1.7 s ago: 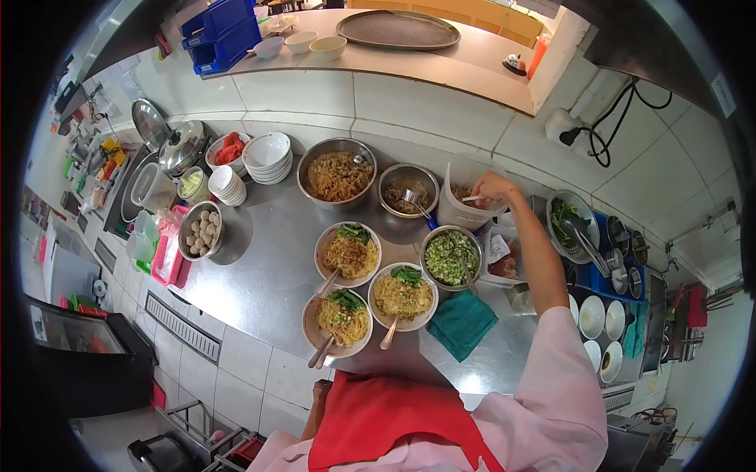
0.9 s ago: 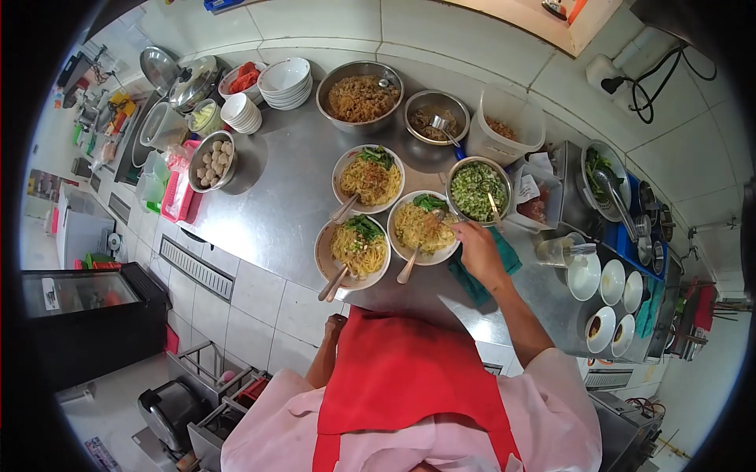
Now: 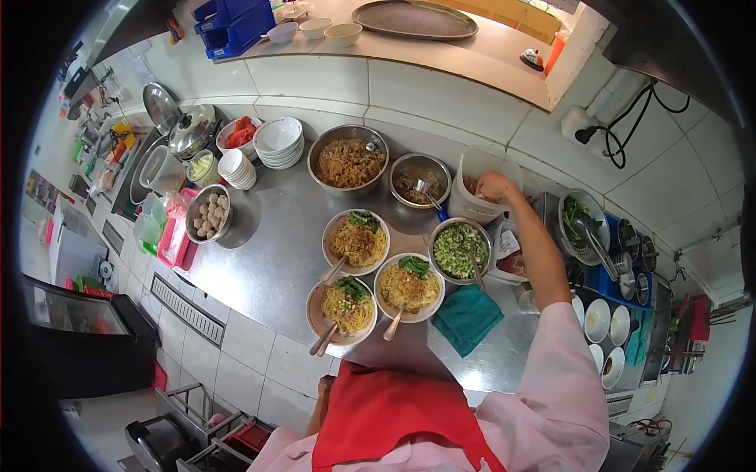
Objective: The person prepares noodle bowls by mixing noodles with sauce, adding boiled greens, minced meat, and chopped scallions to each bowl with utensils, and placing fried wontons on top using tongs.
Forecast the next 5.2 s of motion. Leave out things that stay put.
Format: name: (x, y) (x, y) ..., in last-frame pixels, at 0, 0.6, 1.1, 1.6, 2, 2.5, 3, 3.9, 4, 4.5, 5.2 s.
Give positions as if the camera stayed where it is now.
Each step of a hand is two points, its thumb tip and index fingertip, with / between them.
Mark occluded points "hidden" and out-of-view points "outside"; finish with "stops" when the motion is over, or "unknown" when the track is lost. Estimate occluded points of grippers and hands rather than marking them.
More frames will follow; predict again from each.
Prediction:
small metal spoon: (478, 202) (465, 224) (351, 297) (468, 197) hidden hidden hidden hidden hidden hidden hidden
metal tongs: (597, 248) (597, 248) (597, 248) (597, 248) (597, 248) (597, 248) (597, 248) (599, 259) (607, 280) (636, 416) (645, 455)
left hand: (336, 371)/(339, 377) (336, 367)/(334, 368) (341, 378)/(338, 382) (339, 371)/(338, 370) (349, 352)/(349, 349) (432, 366)/(435, 361) (403, 397)/(409, 388) (533, 412)/(533, 393) (538, 412)/(541, 396) (586, 436)/(585, 429) (614, 430)/(610, 425)
right hand: (484, 193)/(480, 194) (490, 237)/(481, 230) (381, 314)/(364, 300) (488, 216)/(481, 206) (498, 258)/(503, 255) (407, 386)/(410, 387) (468, 417)/(466, 409) (603, 288)/(609, 277) (607, 310)/(612, 300) (630, 434)/(620, 436) (638, 463)/(632, 464)

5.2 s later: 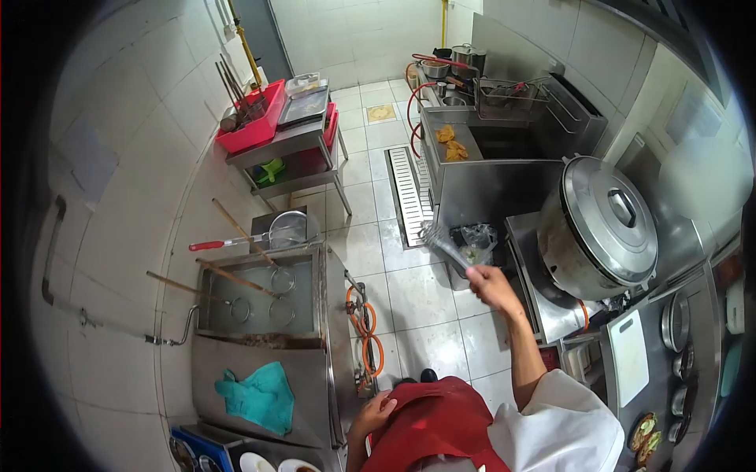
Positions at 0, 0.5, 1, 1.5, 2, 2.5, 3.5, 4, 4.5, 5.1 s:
metal tongs: (446, 249) (480, 142) (483, 145) (473, 150) (476, 147) (469, 138) (477, 157) (467, 146) (483, 143) (487, 141)
folded fried wonton: (455, 156) (455, 156) (455, 156) (455, 156) (455, 156) (455, 156) (456, 153) (456, 137) (459, 129) (459, 129)
fried wonton: (454, 146) (454, 146) (454, 146) (454, 146) (454, 140) (461, 127) (457, 144) stops
left hand: (394, 401)/(389, 391) (385, 254)/(383, 255) (363, 249)/(359, 249) (365, 201)/(362, 205) (377, 163)/(376, 169) (377, 170)/(374, 176) (365, 182)/(362, 188) (363, 206)/(359, 213) (368, 205)/(363, 210) (375, 179)/(373, 185)
right hand: (468, 269)/(470, 284) (489, 146)/(495, 158) (497, 142)/(502, 147) (488, 143)/(490, 148) (486, 139)/(488, 141) (488, 138)/(482, 128) (491, 145)/(488, 149) (479, 134)/(472, 135) (497, 134)/(495, 136) (498, 132)/(501, 134)

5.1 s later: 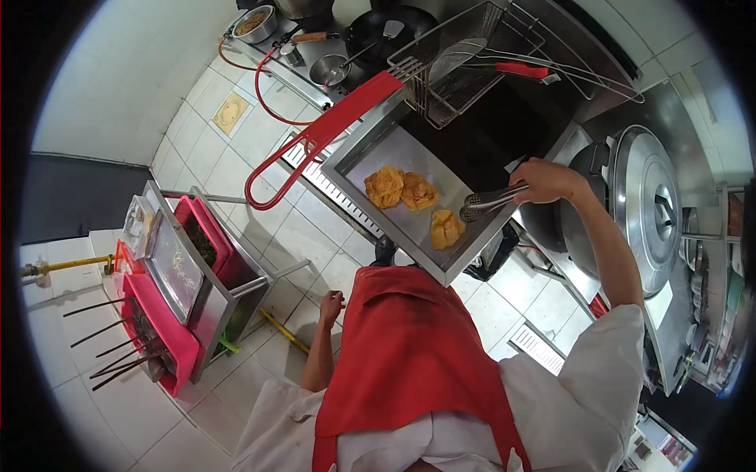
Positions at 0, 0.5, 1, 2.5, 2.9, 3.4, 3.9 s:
metal tongs: (490, 202) (462, 219) (458, 237) outside outside outside outside
folded fried wonton: (445, 229) (438, 228) (430, 237) outside stops
left hand: (341, 293)/(342, 294) (343, 307)/(344, 308) (415, 345)/(413, 343) (572, 468)/(569, 467) outside outside (575, 470)/(574, 468)
right hand: (518, 200)/(514, 185) (503, 218)/(487, 203) (502, 242)/(483, 228) outside outside outside outside

